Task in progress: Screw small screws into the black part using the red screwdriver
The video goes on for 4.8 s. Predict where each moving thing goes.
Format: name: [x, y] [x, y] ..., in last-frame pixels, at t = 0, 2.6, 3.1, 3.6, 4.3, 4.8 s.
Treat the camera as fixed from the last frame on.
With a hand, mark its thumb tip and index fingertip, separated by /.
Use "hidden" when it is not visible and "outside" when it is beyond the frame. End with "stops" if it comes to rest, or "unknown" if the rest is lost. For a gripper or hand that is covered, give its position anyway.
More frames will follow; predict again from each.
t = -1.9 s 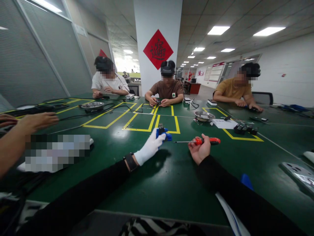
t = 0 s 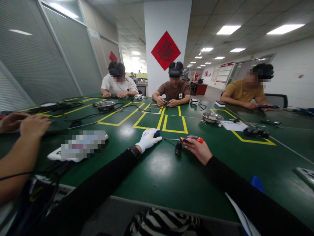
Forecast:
red and black screwdriver: [187, 140] [189, 148] [189, 148] [188, 142] [188, 140] [189, 139]
left hand: [162, 137]/[160, 130] [169, 134]/[172, 133] [161, 127]/[164, 126] unknown

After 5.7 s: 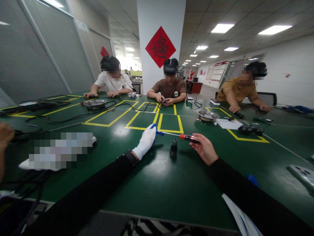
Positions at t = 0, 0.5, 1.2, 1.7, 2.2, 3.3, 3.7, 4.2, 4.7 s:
red and black screwdriver: [184, 137] [186, 136] [185, 149] [184, 149] [185, 148] [185, 148] [185, 146] [183, 146] [183, 144]
left hand: [155, 128]/[156, 126] [155, 128]/[157, 129] [172, 142]/[172, 151] [176, 146]/[175, 155] [177, 147]/[176, 157] [178, 146]/[176, 155] [164, 135]/[167, 134] [177, 155]/[178, 141] [176, 156]/[178, 142]
right hand: [194, 138]/[194, 135] [189, 142]/[194, 141] [182, 149]/[180, 148] [179, 152]/[179, 152] [179, 152]/[179, 153] [179, 152]/[179, 153] [181, 151]/[180, 151] [179, 151]/[179, 152] [178, 152]/[178, 153]

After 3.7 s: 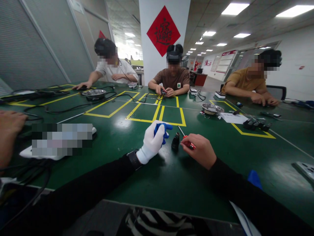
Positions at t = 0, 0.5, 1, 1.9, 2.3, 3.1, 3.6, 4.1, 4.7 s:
red and black screwdriver: [187, 140] [186, 139] [186, 137] [191, 147] [210, 117] [214, 128] [200, 138] [200, 137] [201, 128]
small black part: [176, 142] [177, 140] [176, 140] [171, 136] [170, 138] [172, 134] stops
left hand: [166, 127]/[170, 126] [178, 148]/[181, 134] [178, 149]/[180, 135] [172, 143]/[174, 127] [158, 109]/[160, 103] [174, 140]/[175, 128] [175, 141]/[176, 130] [175, 141]/[175, 130] [175, 140]/[175, 134]
right hand: [183, 144]/[183, 144] [181, 144]/[181, 145] [180, 146]/[180, 146] [191, 139]/[185, 141] [199, 119]/[197, 118] [201, 127]/[201, 124] [186, 139]/[186, 133] [185, 139]/[185, 133] [185, 131]/[187, 120]

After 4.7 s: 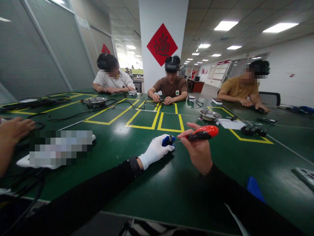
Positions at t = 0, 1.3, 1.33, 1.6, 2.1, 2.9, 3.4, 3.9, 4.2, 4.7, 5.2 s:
red and black screwdriver: [197, 135] [197, 135] [197, 135] [198, 139] [195, 139] [196, 139] [195, 141] stops
right hand: [182, 138]/[184, 128] [186, 138]/[188, 131] [186, 138]/[187, 130] [183, 140]/[186, 138] [181, 142]/[183, 138] [183, 143]/[181, 140] [182, 145]/[180, 142] stops

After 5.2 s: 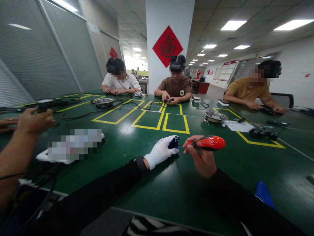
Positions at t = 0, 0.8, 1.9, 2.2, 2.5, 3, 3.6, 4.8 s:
red and black screwdriver: [203, 144] [203, 142] [204, 140] [204, 140] [204, 140] [204, 138] [206, 138] [207, 137]
right hand: [189, 146]/[189, 142] [189, 146]/[189, 142] [190, 143]/[189, 141] [190, 144]/[190, 141] [189, 144]/[189, 141] [189, 142]/[189, 139] [193, 140]/[192, 139] [193, 140]/[191, 138]

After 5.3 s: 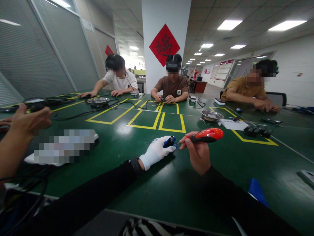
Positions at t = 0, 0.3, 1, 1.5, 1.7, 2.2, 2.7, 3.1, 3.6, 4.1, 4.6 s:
red and black screwdriver: [201, 137] [202, 137] [201, 139] [200, 139] [201, 139] [199, 140] [199, 142] [199, 142] [200, 141] [198, 146] [197, 146]
right hand: [187, 140]/[185, 138] [188, 139]/[185, 138] [186, 141]/[186, 138] [186, 141]/[186, 139] [187, 141]/[186, 139] [185, 143]/[185, 140] [184, 145]/[184, 141] [183, 145]/[184, 141] [185, 143]/[185, 140] [183, 149]/[183, 143] [183, 149]/[183, 143]

